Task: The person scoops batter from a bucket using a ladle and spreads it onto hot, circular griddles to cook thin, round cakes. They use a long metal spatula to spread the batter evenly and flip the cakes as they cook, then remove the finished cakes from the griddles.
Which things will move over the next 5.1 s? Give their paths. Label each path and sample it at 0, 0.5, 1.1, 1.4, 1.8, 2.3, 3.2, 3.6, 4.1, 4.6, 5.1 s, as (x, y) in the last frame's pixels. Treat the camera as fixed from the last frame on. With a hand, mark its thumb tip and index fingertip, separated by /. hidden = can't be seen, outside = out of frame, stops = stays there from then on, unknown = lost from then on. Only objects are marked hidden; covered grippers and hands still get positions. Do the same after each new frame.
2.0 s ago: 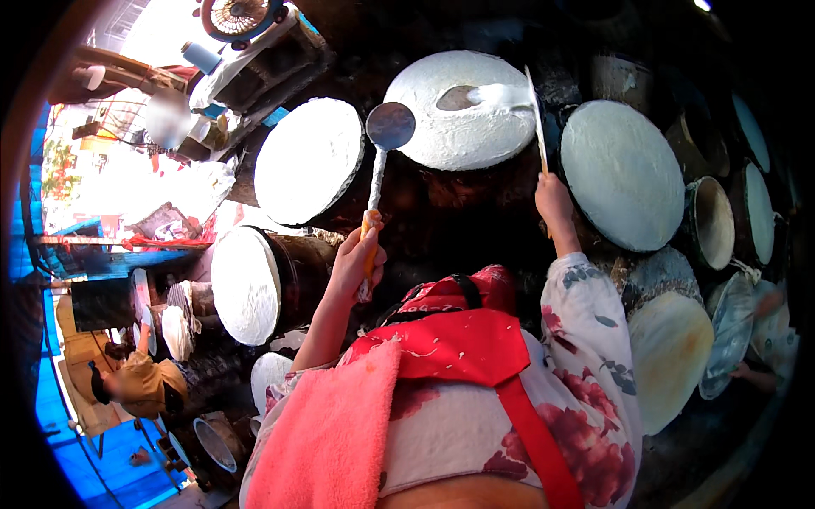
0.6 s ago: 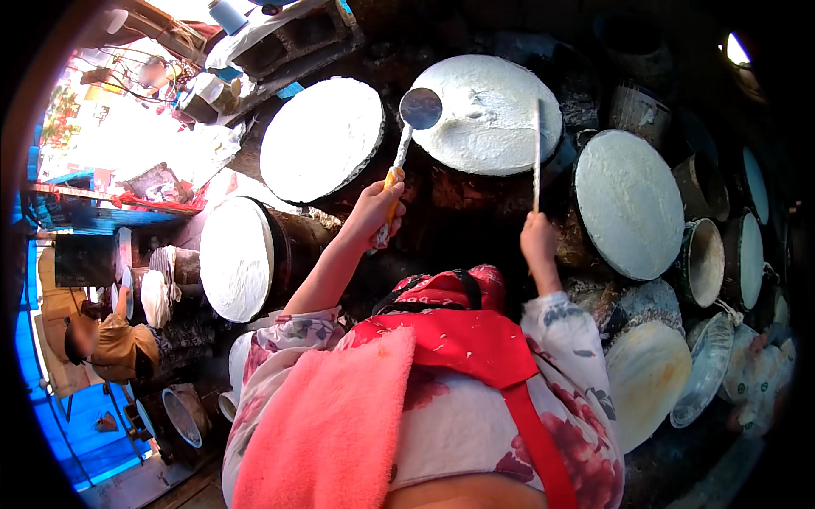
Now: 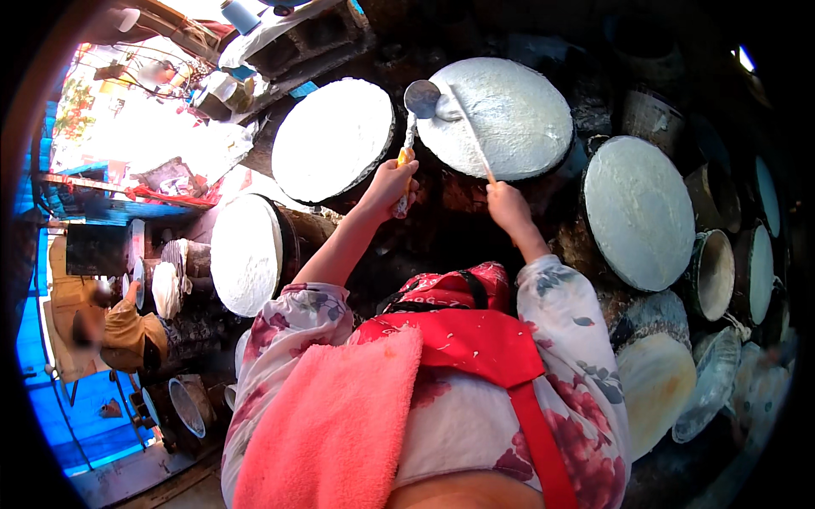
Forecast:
metal ladle with orange handle: (409, 140) (395, 147) (304, 182) (258, 239) (250, 229) (237, 205) (225, 204) (263, 169) (387, 136) (372, 177) (292, 250)
long metal spatula: (475, 143) (450, 139) (486, 179) (482, 178) (530, 136) (443, 143) (363, 60) (625, 113) (739, 347) (615, 334) (508, 254)
thin round cake: (332, 140) (332, 140) (332, 140) (332, 140) (332, 140) (332, 140) (306, 128) (472, 156) (640, 422) (643, 423) (627, 421)
left hand: (417, 162)/(413, 170) (390, 174)/(402, 177) (292, 210)/(317, 195) (253, 260)/(269, 243) (246, 251)/(260, 236) (231, 228)/(247, 214) (220, 226)/(236, 217) (248, 197)/(267, 189) (354, 153)/(382, 155) (343, 189)/(370, 192) (280, 285)/(306, 272)
right hand: (489, 185)/(495, 194) (460, 195)/(465, 204) (499, 192)/(506, 200) (504, 197)/(515, 202) (538, 188)/(544, 199) (466, 195)/(478, 203) (359, 110)/(366, 114) (590, 196)/(594, 199) (719, 453)/(724, 446) (603, 402)/(606, 400) (523, 327)/(532, 332)

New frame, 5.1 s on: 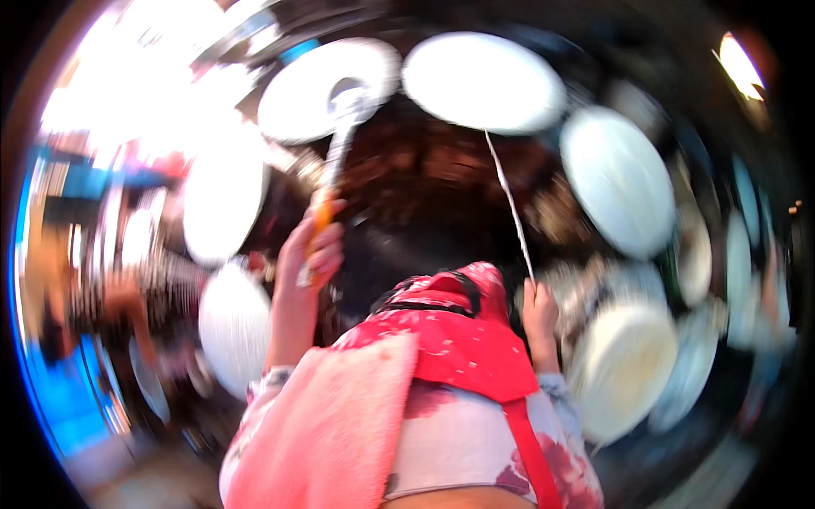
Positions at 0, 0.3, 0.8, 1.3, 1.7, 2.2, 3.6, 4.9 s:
metal ladle with orange handle: (330, 178) (220, 315) (277, 446) (291, 423) (286, 423) outside (167, 253) (309, 52)
long metal spatula: (514, 216) (387, 253) (348, 303) (305, 338) (306, 393) (229, 469) (311, 147) (347, 63)
left hand: (310, 214)/(339, 204) (239, 345)/(246, 328) (295, 447)/(302, 448) (305, 428)/(314, 426) (298, 432)/(298, 425) outside (177, 266)/(190, 261) (307, 77)/(300, 63)
right hand: (526, 283)/(533, 290) (430, 260)/(446, 258) (381, 287)/(395, 276) (328, 328)/(343, 322) (319, 386)/(336, 385) (246, 454)/(265, 451) (338, 176)/(344, 185) (357, 88)/(361, 88)

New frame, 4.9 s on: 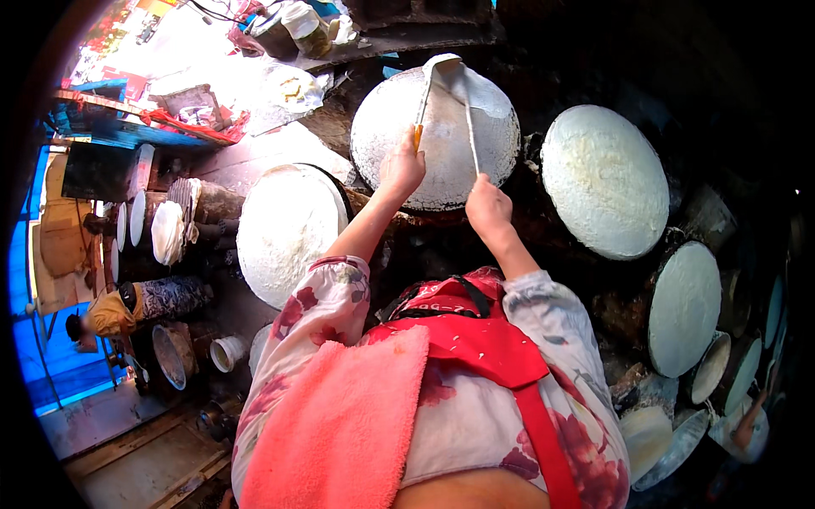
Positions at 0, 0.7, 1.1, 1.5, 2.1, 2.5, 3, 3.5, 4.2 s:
metal ladle with orange handle: (422, 115) (377, 138) (351, 163) (341, 184) (336, 208) (334, 227) (334, 244) (357, 256) (398, 266)
long metal spatula: (472, 143) (444, 136) (472, 133) (482, 125) (436, 144) (436, 150) (446, 161) (470, 149) (506, 200)
left hand: (418, 154)/(407, 126) (383, 175)/(364, 149) (366, 196)/(347, 175) (360, 211)/(344, 191) (357, 236)/(343, 221) (355, 255)/(344, 245) (357, 270)/(347, 260) (382, 287)/(366, 271) (403, 322)/(383, 289)
right hand: (483, 187)/(486, 184) (474, 176)/(478, 178) (491, 157)/(491, 161) (501, 147)/(503, 150) (480, 163)/(481, 163) (488, 162)/(488, 161) (506, 163)/(506, 161) (528, 151)/(531, 150) (546, 231)/(552, 231)

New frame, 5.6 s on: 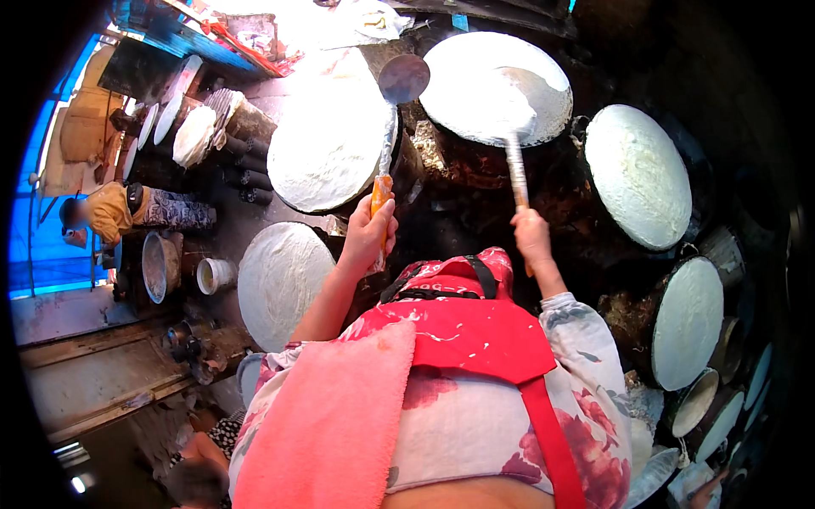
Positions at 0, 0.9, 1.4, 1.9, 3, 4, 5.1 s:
metal ladle with orange handle: (385, 165) (413, 159) (395, 155) (414, 150) (430, 130) (443, 113) (251, 251)
long metal spatula: (518, 185) (553, 147) (535, 100) (569, 131) (546, 143) (478, 128) (516, 109)
left hand: (391, 201)/(392, 199) (416, 201)/(416, 203) (400, 192)/(403, 194) (412, 189)/(420, 193) (435, 160)/(432, 167) (449, 132)/(455, 141) (253, 274)/(265, 261)
right hand: (522, 209)/(517, 221) (563, 191)/(563, 204) (542, 126)/(547, 136) (559, 158)/(560, 168) (541, 188)/(545, 196) (483, 162)/(484, 174) (527, 133)/(530, 139)

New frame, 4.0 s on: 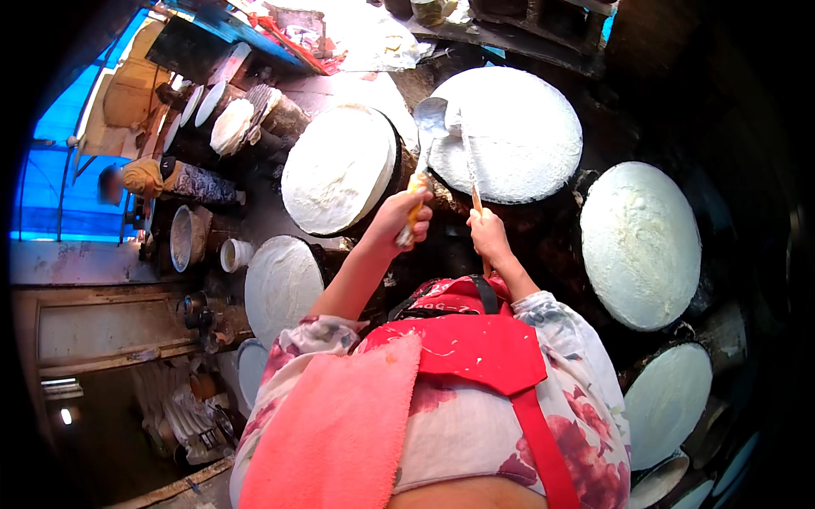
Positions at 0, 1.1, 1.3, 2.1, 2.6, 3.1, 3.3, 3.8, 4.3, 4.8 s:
metal ladle with orange handle: (420, 168) (245, 269) (240, 288) (246, 327) (245, 315) (312, 248) (395, 268) (498, 347) (497, 360) (284, 343)
long metal spatula: (472, 176) (516, 159) (483, 165) (400, 100) (334, 81) (576, 281) (651, 508) (548, 476) (538, 466) (427, 328)
thin round cake: (337, 169) (337, 169) (337, 169) (336, 173) (298, 175) (483, 340) (581, 490) outside outside hidden
left hand: (422, 189)/(430, 197) (244, 288)/(255, 279) (241, 303)/(251, 296) (252, 347)/(261, 337) (251, 333)/(260, 325) (304, 270)/(319, 271) (369, 280)/(385, 288) (470, 343)/(477, 355) (465, 358)/(475, 370) (289, 375)/(301, 364)
right hand: (471, 212)/(472, 222) (522, 186)/(526, 192) (512, 199)/(525, 205) (397, 140)/(405, 148) (351, 143)/(361, 150) (546, 388)/(550, 393) outside outside (490, 501)/(506, 507) (459, 372)/(470, 373)

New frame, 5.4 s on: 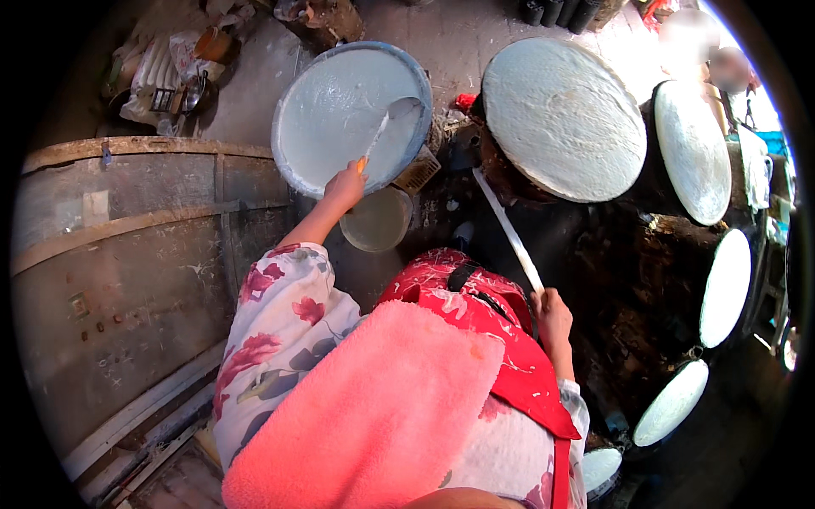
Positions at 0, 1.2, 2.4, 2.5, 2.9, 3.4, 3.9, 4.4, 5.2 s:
metal ladle with orange handle: (372, 146) (221, 134) outside (588, 18) (745, 160) (745, 189) (738, 198) (733, 181) (720, 140)
long metal spatula: (514, 242) (239, 73) (678, 161) (694, 171) (722, 220) (745, 239) (717, 236) (719, 219) (721, 180)
left hand: (364, 175)/(352, 166) (222, 175)/(237, 161) (521, 46)/(505, 50) (594, 60)/(579, 62) (740, 182)/(732, 175) (730, 208)/(730, 185) (729, 217)/(726, 198) (724, 200)/(724, 180) (716, 162)/(712, 143)
right hand: (536, 296)/(546, 297) (321, 114)/(345, 123) (665, 208)/(651, 218) (678, 214)/(666, 221) (708, 247)/(703, 241) (735, 268)/(733, 263) (701, 256)/(697, 248) (700, 238)/(699, 235) (710, 208)/(707, 207)

